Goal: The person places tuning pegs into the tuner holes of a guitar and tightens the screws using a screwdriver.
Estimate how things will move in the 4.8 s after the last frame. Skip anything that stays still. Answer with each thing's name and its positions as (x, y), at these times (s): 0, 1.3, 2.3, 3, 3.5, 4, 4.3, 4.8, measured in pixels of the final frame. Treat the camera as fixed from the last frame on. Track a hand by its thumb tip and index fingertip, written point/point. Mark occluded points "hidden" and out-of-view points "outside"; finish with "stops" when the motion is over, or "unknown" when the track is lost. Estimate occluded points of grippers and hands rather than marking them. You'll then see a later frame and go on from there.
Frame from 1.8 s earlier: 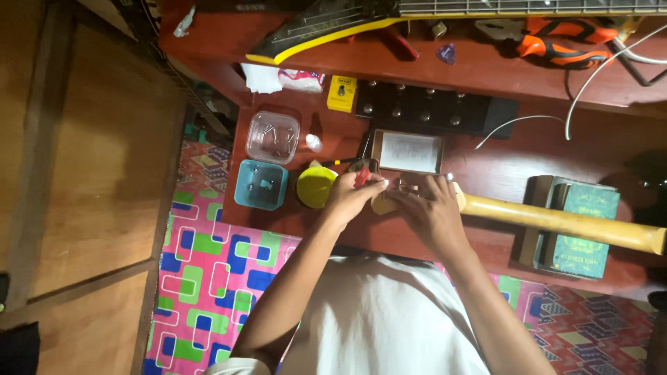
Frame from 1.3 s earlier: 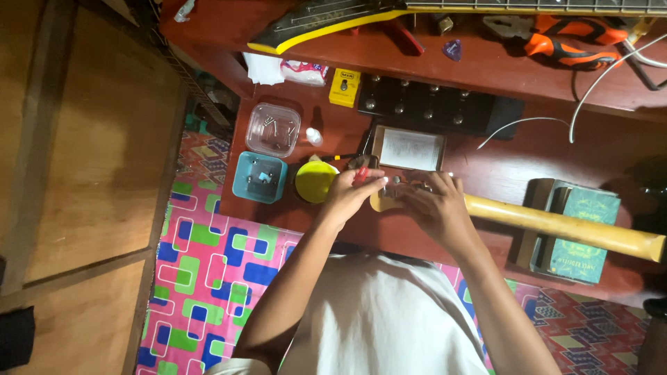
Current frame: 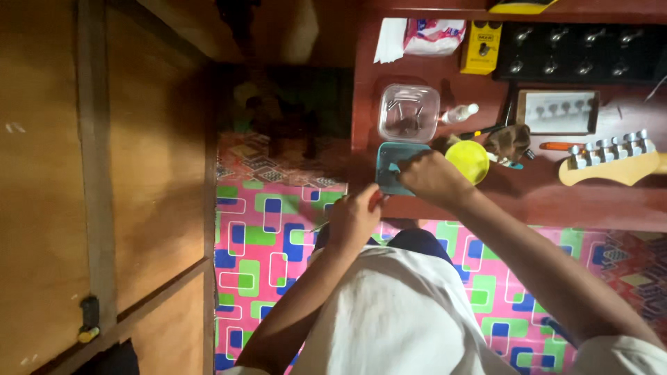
red-handled screwdriver: (374, 199) (543, 207) (603, 166) hidden hidden hidden hidden (583, 173)
left hand: (380, 202)/(381, 188) (584, 224)/(568, 212) (621, 164)/(629, 147) (592, 174)/(616, 159) (596, 178)/(616, 160) (603, 177)/(610, 161) (590, 182)/(607, 160) (594, 175)/(615, 159)
right hand: (415, 173)/(412, 180) (606, 229)/(615, 238) (650, 176)/(655, 174) (613, 177)/(615, 174) (610, 175)/(604, 173) (611, 179)/(602, 177) (612, 180)/(606, 180) (603, 178)/(604, 173)

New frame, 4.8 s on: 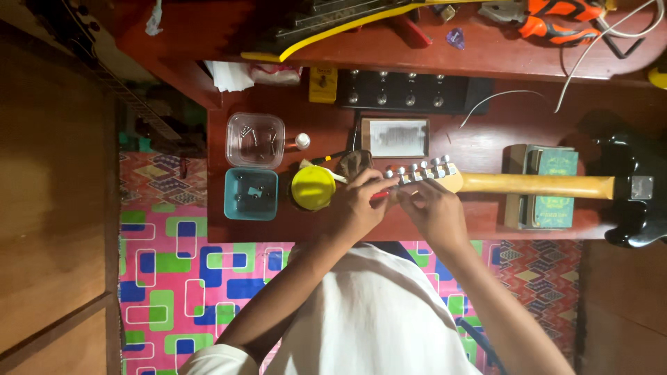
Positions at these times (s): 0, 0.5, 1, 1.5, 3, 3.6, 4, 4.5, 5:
red-handled screwdriver: (379, 195) (387, 194) (388, 193) hidden (470, 195) (469, 196) (456, 194) (448, 199) (458, 196)
left hand: (388, 196)/(400, 182) (397, 192)/(403, 177) (396, 196)/(403, 180) (392, 201)/(399, 182) (401, 190)/(402, 174) (404, 191)/(404, 175) (402, 189)/(404, 176) (454, 210)/(461, 187) (466, 206)/(477, 189)
right hand: (401, 198)/(402, 193) (410, 205)/(404, 192) (413, 200)/(412, 192) (390, 201)/(397, 192) (489, 189)/(465, 193) (487, 188)/(461, 194) (462, 189)/(453, 192) (450, 205)/(446, 196) (453, 198)/(448, 185)

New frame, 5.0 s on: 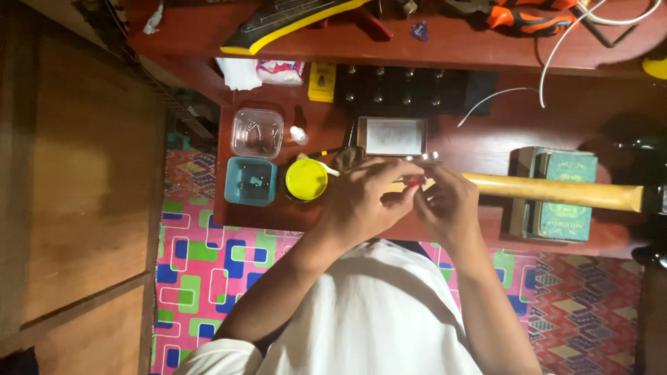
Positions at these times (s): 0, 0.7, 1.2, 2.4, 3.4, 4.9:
red-handled screwdriver: (413, 181) (398, 167) (412, 179) (416, 186) (418, 182) (339, 203)
left hand: (413, 189)/(422, 171) (404, 172)/(418, 149) (427, 193)/(432, 177) (413, 189)/(425, 181) (434, 195)/(438, 172) (344, 213)/(340, 203)
right hand: (417, 186)/(409, 173) (399, 171)/(408, 162) (399, 182)/(417, 178) (404, 183)/(414, 189) (401, 179)/(414, 177) (356, 208)/(353, 197)

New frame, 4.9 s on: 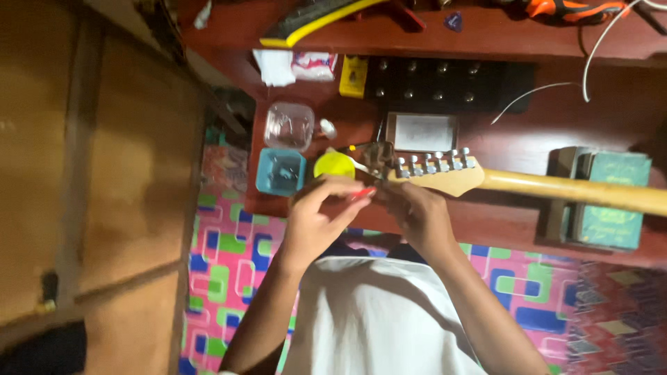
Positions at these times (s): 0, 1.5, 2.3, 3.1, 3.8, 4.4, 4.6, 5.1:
red-handled screwdriver: (364, 194) (346, 207) (359, 206) stops
left hand: (369, 201)/(365, 191) (337, 221)/(322, 217) (545, 242)/(552, 234) outside (660, 219)/outside (663, 220)/outside (661, 220)/outside (504, 230)/(512, 213)
right hand: (381, 200)/(378, 189) (424, 264)/(423, 258) (531, 276)/(531, 269) outside outside outside outside (533, 245)/(533, 221)

